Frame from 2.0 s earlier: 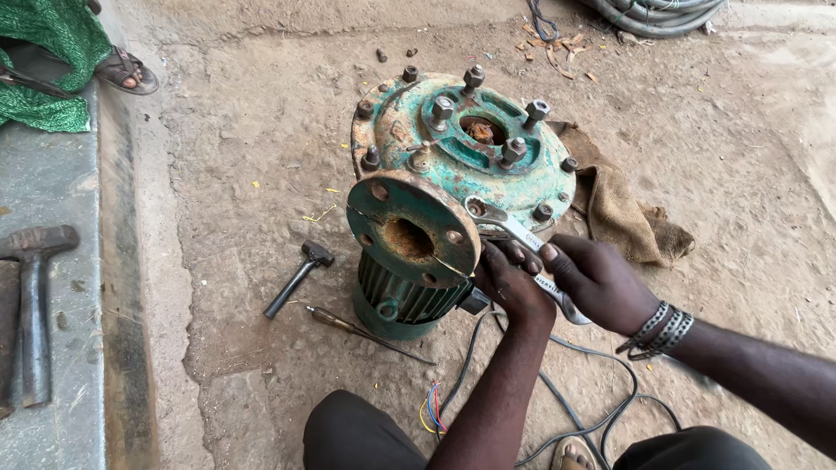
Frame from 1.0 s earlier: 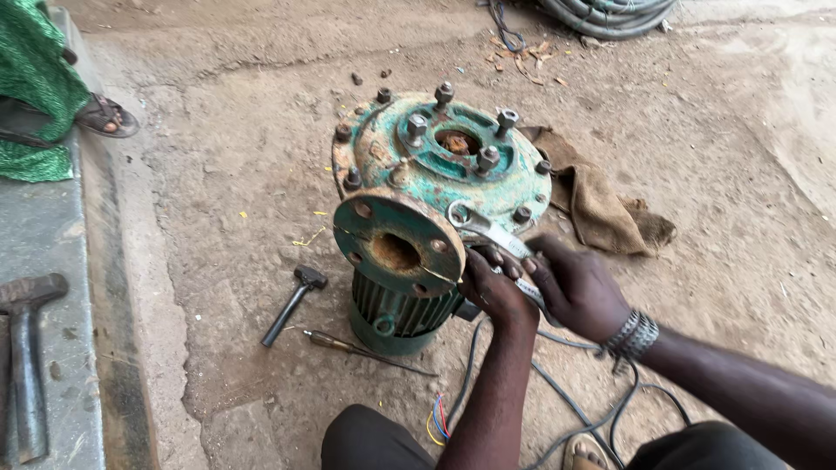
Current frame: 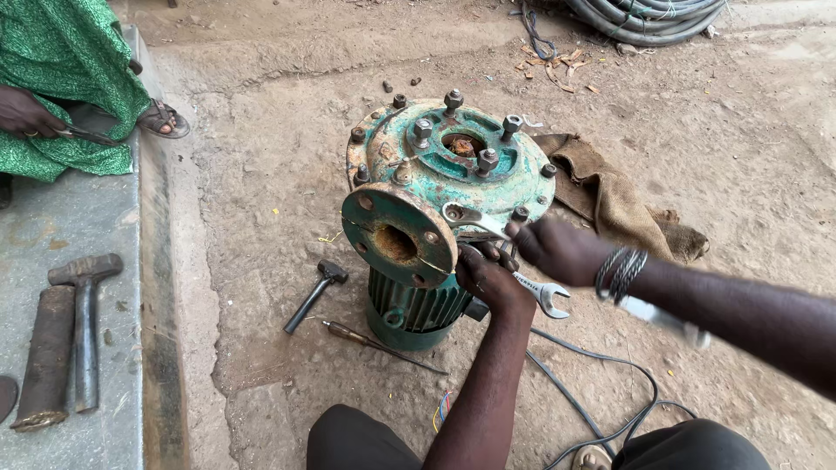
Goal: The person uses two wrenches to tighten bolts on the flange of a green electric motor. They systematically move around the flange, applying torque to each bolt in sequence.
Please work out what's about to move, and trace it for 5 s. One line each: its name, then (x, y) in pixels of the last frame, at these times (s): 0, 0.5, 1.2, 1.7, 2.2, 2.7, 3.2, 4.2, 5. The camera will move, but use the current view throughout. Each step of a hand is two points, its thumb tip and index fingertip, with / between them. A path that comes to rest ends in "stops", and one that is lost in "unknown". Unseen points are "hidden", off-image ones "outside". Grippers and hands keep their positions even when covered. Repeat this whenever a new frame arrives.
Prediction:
long silver ring wrench: (570, 273) (578, 198) (544, 317) (578, 200) (541, 168) (547, 301) (561, 188) (557, 197) (544, 166)
left hand: (460, 245)/(478, 244) (455, 241)/(470, 233) (460, 242)/(473, 235) (456, 235)/(469, 228) (455, 234)/(466, 223) (451, 235)/(461, 226) (447, 233)/(466, 227) (452, 229)/(468, 228) (457, 233)/(475, 229)
right hand: (506, 231)/(528, 260) (518, 191)/(535, 207) (491, 266)/(505, 273) (522, 182)/(536, 206) (486, 174)/(534, 185) (492, 258)/(492, 260) (497, 191)/(515, 207) (505, 179)/(526, 203) (495, 195)/(532, 183)

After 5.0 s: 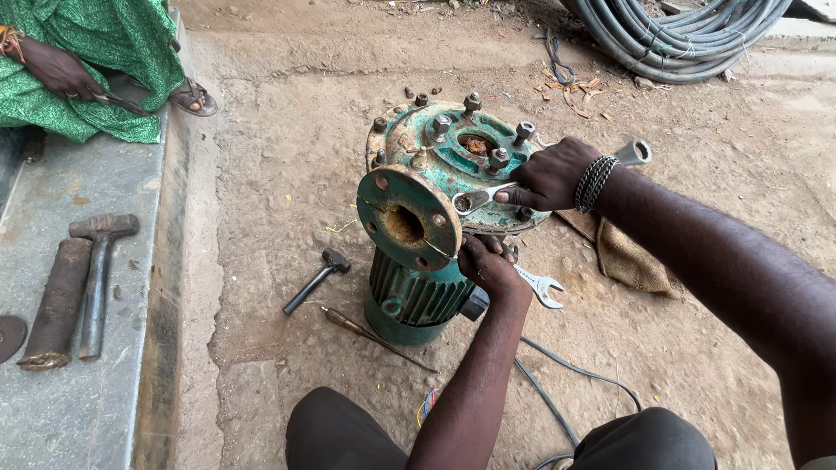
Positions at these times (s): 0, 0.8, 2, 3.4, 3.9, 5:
long silver ring wrench: (551, 178) (551, 308) (557, 196) (552, 197) (516, 327) (550, 189)
right hand: (501, 200)/(538, 194) (487, 259)/(502, 241) (515, 207)/(538, 198) (500, 181)/(530, 207) (472, 258)/(473, 270) (494, 185)/(535, 207)

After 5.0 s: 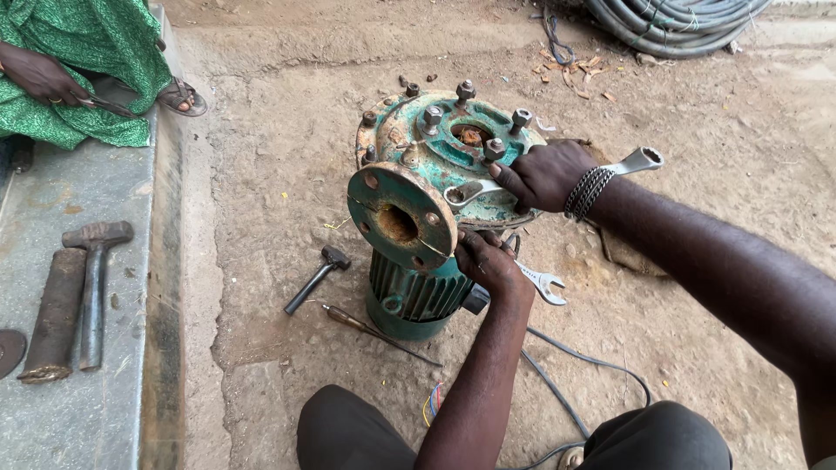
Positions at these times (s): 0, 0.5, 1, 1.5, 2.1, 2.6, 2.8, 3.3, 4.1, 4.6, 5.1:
long silver ring wrench: (551, 178) (527, 317) (561, 178) (552, 177) (536, 281) (506, 364) (509, 359) (465, 350) (471, 327) (512, 318) (529, 320)
silver open-end wrench: (517, 266) (515, 258) (512, 250) (516, 249) (505, 308) (494, 362) (497, 337) (531, 316) (517, 345) (533, 207) (525, 231)
left hand: (459, 231)/(473, 221) (459, 237)/(469, 225) (456, 228)/(458, 214) (459, 229)/(463, 217) (454, 234)/(470, 225) (481, 325)/(496, 315) (494, 311)/(505, 302) (419, 280)/(420, 272) (402, 243)/(417, 237) (433, 242)/(445, 240) (450, 239)/(469, 244)
right hand: (493, 176)/(536, 196) (469, 261)/(474, 263) (504, 178)/(522, 187) (507, 188)/(527, 183) (503, 259)/(499, 246) (490, 365)/(502, 310) (489, 352)/(498, 296) (516, 321)/(503, 302) (500, 354)/(482, 359) (501, 218)/(492, 195) (476, 228)/(478, 214)

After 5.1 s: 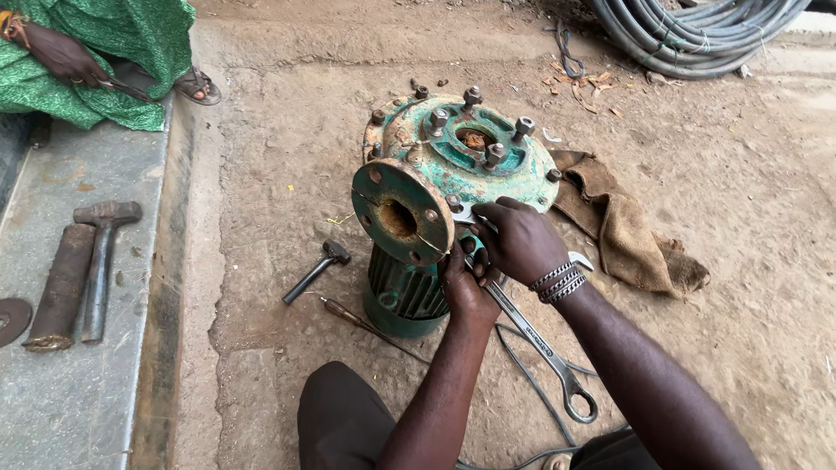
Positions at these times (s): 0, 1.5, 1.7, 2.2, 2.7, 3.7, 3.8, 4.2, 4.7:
long silver ring wrench: (521, 324) (504, 315) (511, 320) (464, 329) (442, 318) (509, 290) (508, 291) (511, 288) (515, 284)
silver open-end wrench: (522, 236) (448, 332) (473, 328) (492, 188) (457, 182) (493, 186) (496, 187) (492, 264) (498, 189)
left hand: (449, 240)/(467, 246) (436, 236)/(454, 241) (433, 241)/(443, 246) (411, 240)/(416, 233) (392, 229)/(394, 230) (432, 223)/(438, 226) (435, 225)/(440, 227) (439, 228)/(434, 213) (438, 220)/(444, 221)
right hand: (474, 230)/(477, 217) (436, 380)/(437, 332) (491, 354)/(482, 306) (526, 207)/(491, 179) (462, 195)/(437, 183) (530, 202)/(491, 181) (525, 209)/(487, 185) (511, 304)/(493, 238) (534, 207)/(489, 182)

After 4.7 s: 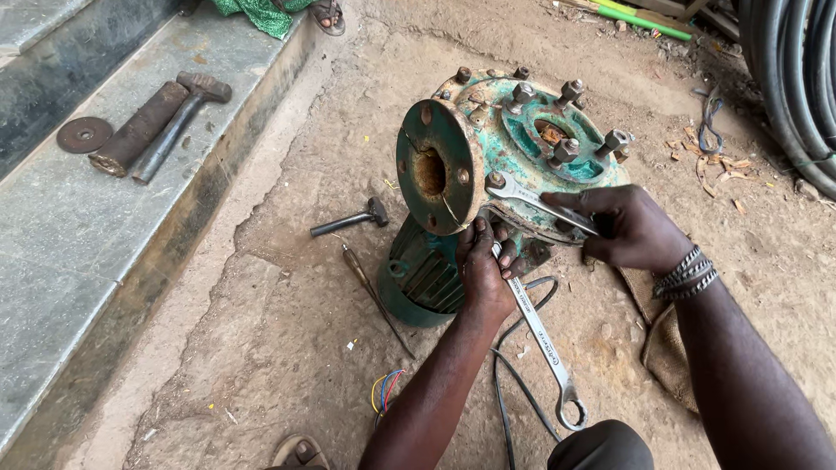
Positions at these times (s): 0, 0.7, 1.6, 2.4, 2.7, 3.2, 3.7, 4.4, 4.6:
long silver ring wrench: (530, 317) (541, 301) hidden (533, 306) (530, 313) (550, 303) (505, 329) (496, 348) (504, 342)
silver open-end wrench: (556, 211) (551, 242) (529, 266) (469, 271) (553, 240) (480, 262) (563, 255) (573, 239) (564, 224)
left hand: (481, 218)/(487, 222) (477, 218)/(485, 216) (479, 222)/(484, 213) (472, 222)/(481, 217) (468, 220)/(476, 215) (485, 234)/(484, 218) (465, 225)/(470, 228) (471, 228)/(479, 230) (476, 226)/(481, 235)
right hand: (587, 246)/(550, 200) (576, 292)/(550, 223) (544, 311)/(535, 248) (453, 311)/(491, 251) (563, 271)/(545, 220) (468, 284)/(499, 226) (560, 303)/(566, 231) (591, 276)/(563, 230) (594, 255)/(561, 211)

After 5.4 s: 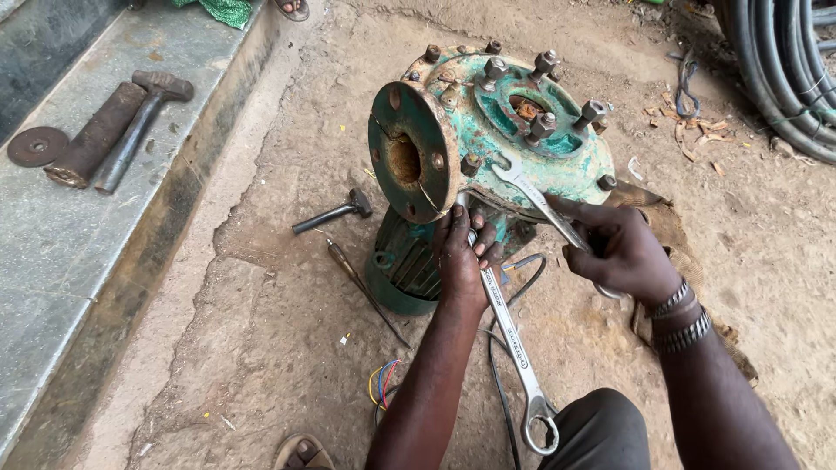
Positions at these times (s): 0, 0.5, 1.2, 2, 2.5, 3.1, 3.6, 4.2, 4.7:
long silver ring wrench: (502, 317) (494, 315) (486, 322) (506, 319) (506, 322) (512, 298) (501, 314) (507, 316) (503, 322)
silver open-end wrench: (554, 219) (544, 182) (538, 155) (550, 186) (552, 199) (479, 273) (542, 215) (545, 221) (457, 248)
right hand: (575, 258)/(546, 200) (572, 204)/(545, 174) (561, 178)/(543, 151) (562, 211)/(550, 180) (560, 219)/(554, 184) (428, 367)/(445, 344) (558, 288)/(590, 288) (561, 292)/(599, 289) (402, 313)/(436, 313)

